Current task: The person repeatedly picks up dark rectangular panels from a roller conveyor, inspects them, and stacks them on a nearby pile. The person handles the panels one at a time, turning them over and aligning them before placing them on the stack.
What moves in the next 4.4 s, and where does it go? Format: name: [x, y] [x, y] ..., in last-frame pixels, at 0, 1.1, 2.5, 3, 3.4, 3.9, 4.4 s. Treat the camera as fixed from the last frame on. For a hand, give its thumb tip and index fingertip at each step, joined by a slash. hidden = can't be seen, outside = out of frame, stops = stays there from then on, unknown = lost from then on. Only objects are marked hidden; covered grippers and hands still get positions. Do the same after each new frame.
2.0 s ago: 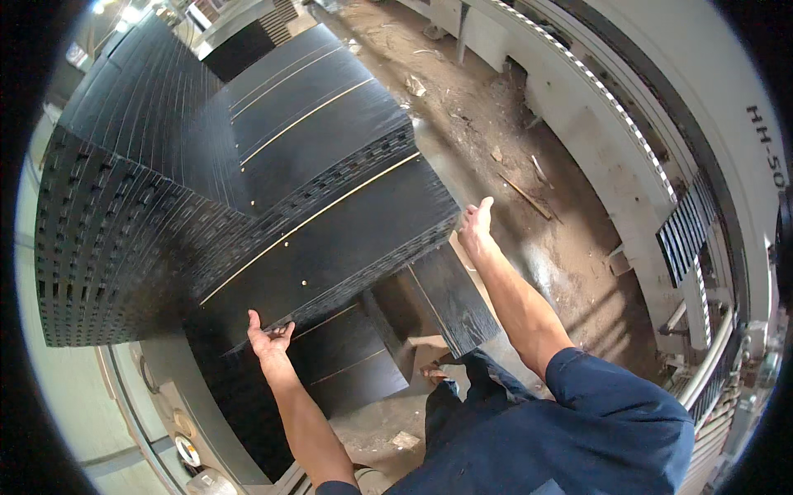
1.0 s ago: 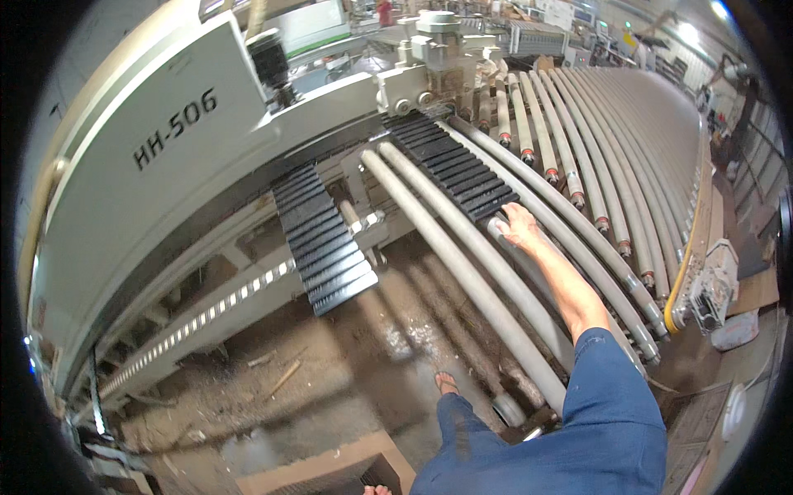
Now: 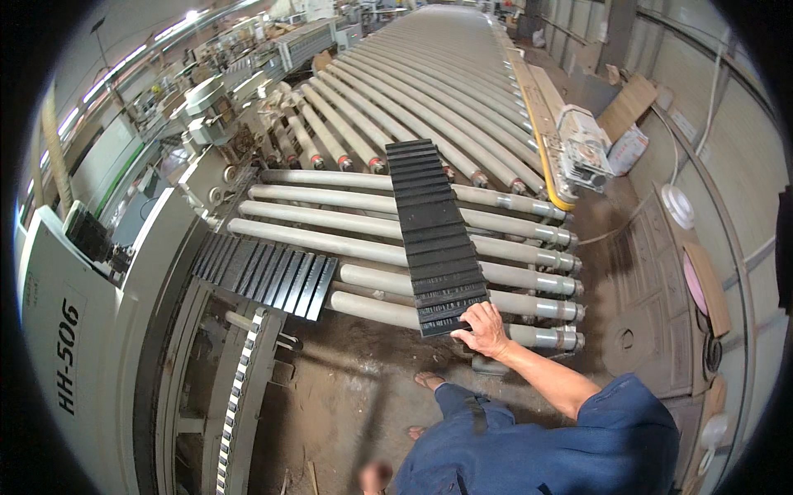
black grooved panel: [266, 275] [286, 215] [285, 268] [309, 322] [329, 342] [349, 318] [419, 230]
left hand: [389, 467]/[386, 465] [400, 469]/[405, 469] [391, 459]/[394, 462] [393, 454]/[393, 458] [325, 374]/[341, 371] [357, 313]/[377, 313] [382, 263]/[376, 271]
right hand: [455, 335]/[467, 321] [355, 261]/[350, 241] [366, 318]/[360, 306] [403, 378]/[397, 366] [415, 414]/[409, 399] [407, 409]/[407, 389] [434, 366]/[431, 363]

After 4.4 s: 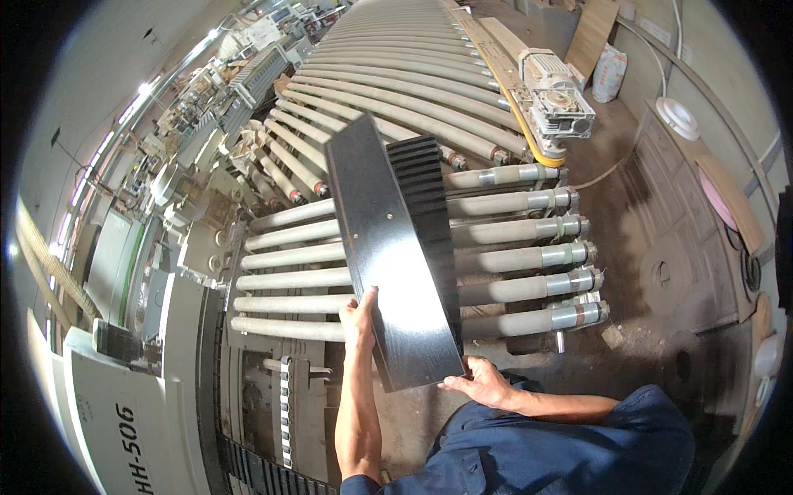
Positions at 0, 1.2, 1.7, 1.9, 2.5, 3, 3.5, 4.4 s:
black grooved panel: [392, 254] [420, 245] [428, 252] [430, 252] [435, 255] stops
black grooved panel: [270, 476] [270, 476] [270, 476] [270, 476] [270, 476] [270, 476] [244, 314] [354, 337]
left hand: [374, 290]/[373, 297] [405, 362]/[396, 328] [419, 371]/[410, 339] [417, 371]/[408, 339] [418, 373]/[411, 340] [427, 397]/[398, 383] [409, 408]/[398, 403] [388, 423]/[380, 396]
right hand: [447, 380]/[445, 375] [461, 356]/[467, 336] [476, 363]/[484, 351] [476, 365]/[484, 353] [480, 371]/[486, 358] [378, 275]/[368, 259] [353, 290]/[347, 285] [448, 425]/[421, 408]

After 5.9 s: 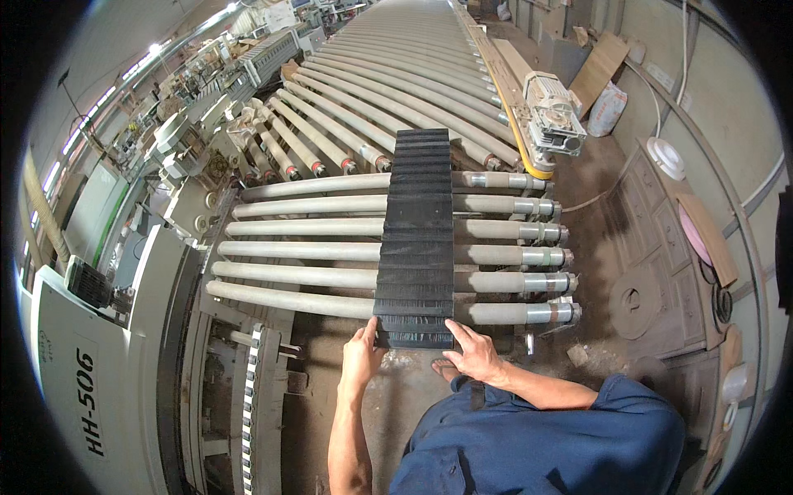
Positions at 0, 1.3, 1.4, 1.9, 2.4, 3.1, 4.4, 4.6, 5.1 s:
black grooved panel: [418, 233] [422, 240] [422, 239] [426, 240] [429, 216] stops
black grooved panel: [232, 455] [232, 455] [232, 455] [232, 455] [232, 455] [232, 455] [239, 364] [214, 414] [320, 336]
left hand: [385, 351]/[374, 317] [388, 329]/[387, 322] [389, 330]/[385, 323] [392, 336]/[391, 330] [390, 376]/[386, 370] [411, 452]/[416, 450] [384, 437]/[383, 432] [351, 397]/[359, 391] [356, 316]/[374, 318]
right hand: [448, 354]/[450, 320] [459, 331]/[454, 340] [460, 331]/[455, 338] [476, 318]/[474, 308] [434, 295]/[436, 264] [341, 318]/[321, 294] [309, 333]/[307, 325] [308, 353]/[309, 345] [395, 445]/[399, 416]

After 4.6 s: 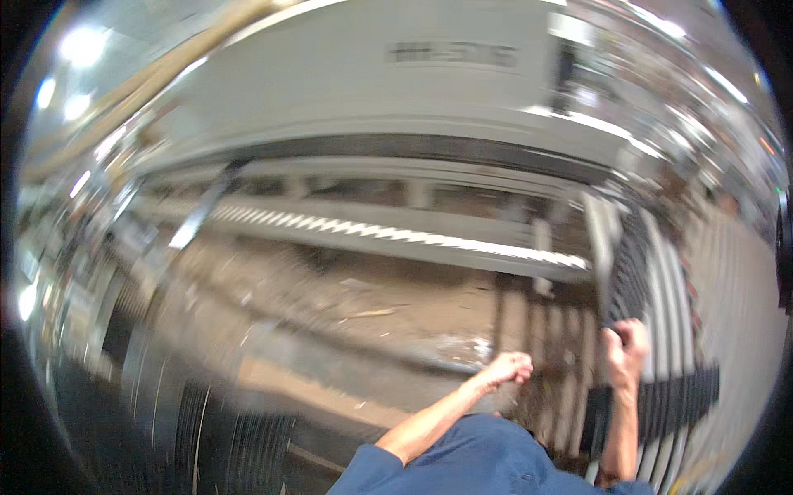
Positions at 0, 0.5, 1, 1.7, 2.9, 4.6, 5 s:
black grooved panel: hidden hidden hidden hidden hidden [653, 419] [628, 425]
black grooved panel: hidden hidden hidden hidden hidden [657, 413] [634, 414]
black grooved panel: [657, 406] [657, 406] [657, 406] hidden hidden [632, 407] [627, 405]
black grooved panel: [628, 272] [643, 351] [678, 398] [670, 406] [626, 400] [688, 396] [682, 385]
left hand: [524, 357]/[528, 363] [615, 363]/[616, 380] [651, 373]/[640, 368] [649, 369]/[651, 347] [498, 386]/[497, 378] [591, 392]/[585, 334] [592, 403]/[589, 338]
right hand: [608, 332]/[616, 333] [583, 435]/[602, 432] [586, 455]/[579, 457] [576, 451]/[559, 463] [690, 397]/[695, 404] [713, 451]/[707, 437] [718, 446]/[711, 437]

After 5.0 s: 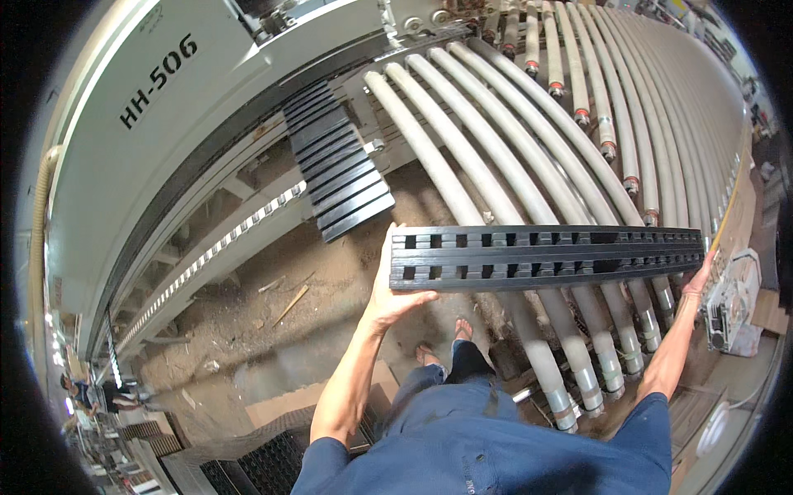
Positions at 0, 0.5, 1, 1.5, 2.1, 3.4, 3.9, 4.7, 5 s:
black grooved panel: [551, 282] [549, 280] [549, 282] [533, 263] [337, 421] hidden hidden hidden hidden
black grooved panel: [551, 266] [548, 265] [547, 267] [535, 249] [346, 423] hidden hidden hidden hidden
black grooved panel: [551, 250] [547, 249] [545, 253] [542, 232] [359, 420] hidden hidden hidden hidden
black grooved panel: [551, 234] [551, 233] [548, 232] [527, 230] [360, 454] outside outside stops
left hand: [437, 302]/[396, 228] [433, 301]/[392, 229] [431, 304]/[392, 230] [435, 316]/[382, 250] outside outside outside outside outside
right hand: [711, 249]/[696, 238] [716, 257]/[699, 244] [712, 263]/[692, 247] [679, 214]/[663, 214] [371, 205]/[378, 209] [201, 444]/[216, 440] [206, 453]/[220, 451] [201, 457]/[216, 452] [205, 448]/[221, 450]

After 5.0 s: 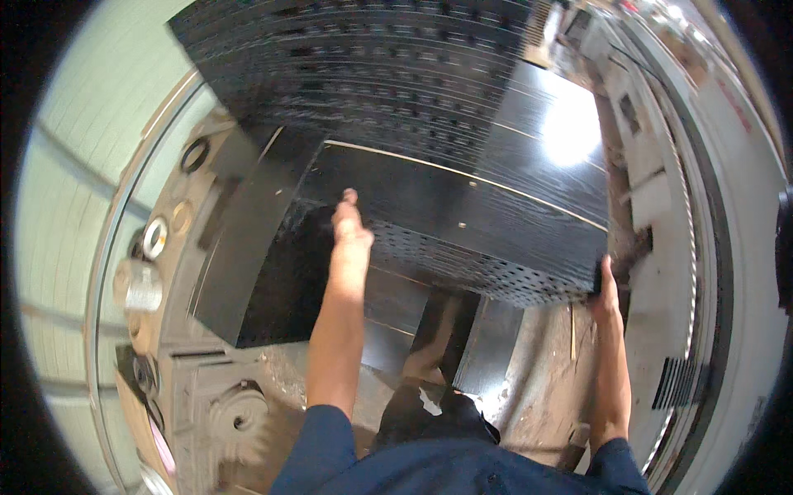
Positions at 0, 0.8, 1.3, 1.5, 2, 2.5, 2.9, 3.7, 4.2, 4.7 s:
black grooved panel: [458, 204] [475, 200] stops
black grooved panel: [682, 384] [682, 384] [682, 384] [682, 384] [682, 384] [682, 384] [682, 384] [682, 384] outside outside
left hand: [357, 184]/[364, 190] [490, 260]/[492, 262] [446, 315]/[440, 319] [440, 375]/[432, 374] [505, 389]/[498, 391] [490, 413]/[484, 414] [491, 393]/[486, 395] [435, 423]/[429, 419] [471, 428]/[467, 430] outside
right hand: [615, 262]/[590, 257] [545, 438]/[531, 435] outside outside outside outside outside outside outside outside

